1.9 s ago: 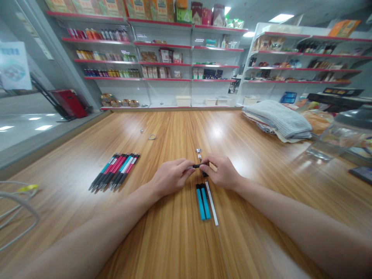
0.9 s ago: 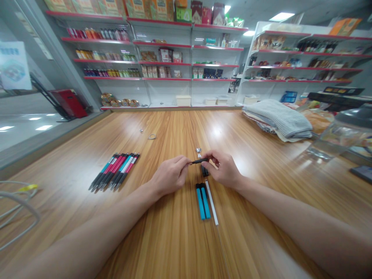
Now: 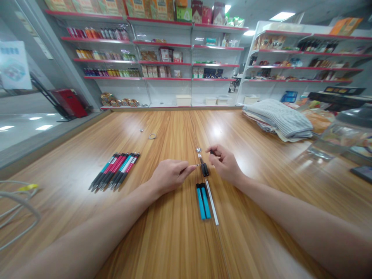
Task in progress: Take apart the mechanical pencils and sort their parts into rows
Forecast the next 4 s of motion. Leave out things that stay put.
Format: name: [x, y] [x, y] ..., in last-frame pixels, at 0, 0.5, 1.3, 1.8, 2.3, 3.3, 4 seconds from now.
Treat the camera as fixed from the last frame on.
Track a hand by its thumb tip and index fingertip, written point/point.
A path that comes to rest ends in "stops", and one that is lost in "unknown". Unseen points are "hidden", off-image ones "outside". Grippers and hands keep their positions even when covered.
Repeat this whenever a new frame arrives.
black pen grip: [212, 153] [209, 167] [215, 158] [217, 157] [215, 159] stops
small metal spring: [196, 165] [196, 167] [206, 158] [206, 158] [204, 159] stops
left hand: [194, 169]/[182, 176] [193, 169]/[185, 175] [190, 165]/[182, 172] [186, 165]/[186, 166] [183, 170]/[194, 166] [189, 171]/[199, 162] [188, 171]/[199, 162]
right hand: [209, 157]/[207, 154] [201, 169]/[197, 167] [209, 157]/[207, 157] [213, 158]/[208, 158] [211, 160]/[206, 160] stops

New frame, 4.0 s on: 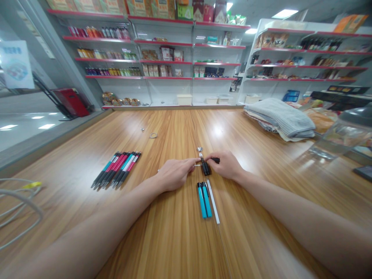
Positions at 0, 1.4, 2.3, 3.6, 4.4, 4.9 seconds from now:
black pen grip: [215, 160] [213, 164] [210, 168] stops
thin white refill: [196, 165] [194, 166] [196, 169] [196, 169] [199, 168] [207, 159]
left hand: [189, 170]/[200, 161] [188, 170]/[198, 162] [190, 173]/[200, 170] [191, 172]/[199, 170] [193, 173]/[195, 172] [191, 168]/[192, 168]
right hand: [210, 161]/[205, 161] [219, 170]/[210, 161] [215, 177]/[210, 163] [213, 177]/[209, 163] [205, 170]/[207, 172] [219, 166]/[219, 167]

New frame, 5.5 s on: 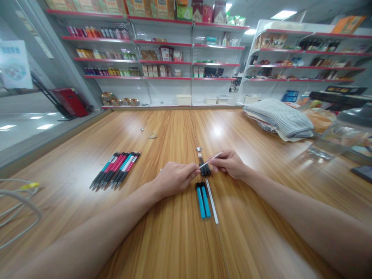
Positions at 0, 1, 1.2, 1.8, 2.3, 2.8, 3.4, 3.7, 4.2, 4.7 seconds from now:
thin white refill: [211, 160] [225, 197] [222, 198] [216, 200] stops
left hand: [196, 173]/[194, 173] [192, 172]/[190, 174] [192, 172]/[190, 173] [193, 172]/[191, 174] [193, 172]/[191, 174] [192, 172]/[190, 174] [192, 172]/[190, 174] [192, 172]/[190, 174] [192, 170]/[190, 174] [181, 152]/[185, 150]
right hand: [211, 161]/[208, 162] [225, 197]/[236, 198] [222, 198]/[235, 198] [217, 200]/[236, 201] [216, 201]/[235, 202] [215, 201]/[235, 202] [217, 202]/[235, 203] [216, 202]/[235, 203] [216, 200]/[235, 202] [220, 147]/[221, 156]

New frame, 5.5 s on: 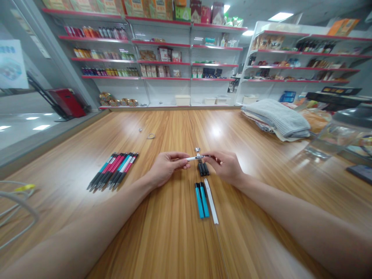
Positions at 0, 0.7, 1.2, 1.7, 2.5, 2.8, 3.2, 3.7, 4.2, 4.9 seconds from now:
white pen barrel with black clip: [194, 158] [198, 158] [203, 152] [225, 147] hidden hidden hidden hidden hidden hidden
small white click mechanism: hidden hidden [190, 160] [190, 159] hidden hidden hidden hidden [202, 157] [201, 156]
left hand: [188, 161]/[190, 158] [191, 166]/[194, 164] [191, 162]/[192, 163] [191, 161]/[191, 165] [195, 167]/[193, 175] [196, 167]/[194, 175] [196, 165]/[197, 174] [186, 154]/[187, 156] [191, 160]/[195, 159] [191, 162]/[198, 160]
right hand: [207, 159]/[203, 155] [207, 159]/[203, 153] [214, 149]/[212, 149] [229, 141]/[227, 138] [201, 170]/[197, 167] [202, 167]/[196, 165] [201, 168]/[197, 166] [207, 149]/[206, 150] [206, 156]/[206, 157] [206, 156]/[205, 158]

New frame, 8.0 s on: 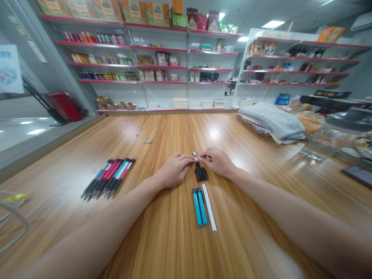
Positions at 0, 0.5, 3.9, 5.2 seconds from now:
left hand: [189, 166]/[197, 163] [190, 166]/[198, 163] [179, 163]/[180, 166] [179, 162]/[181, 165]

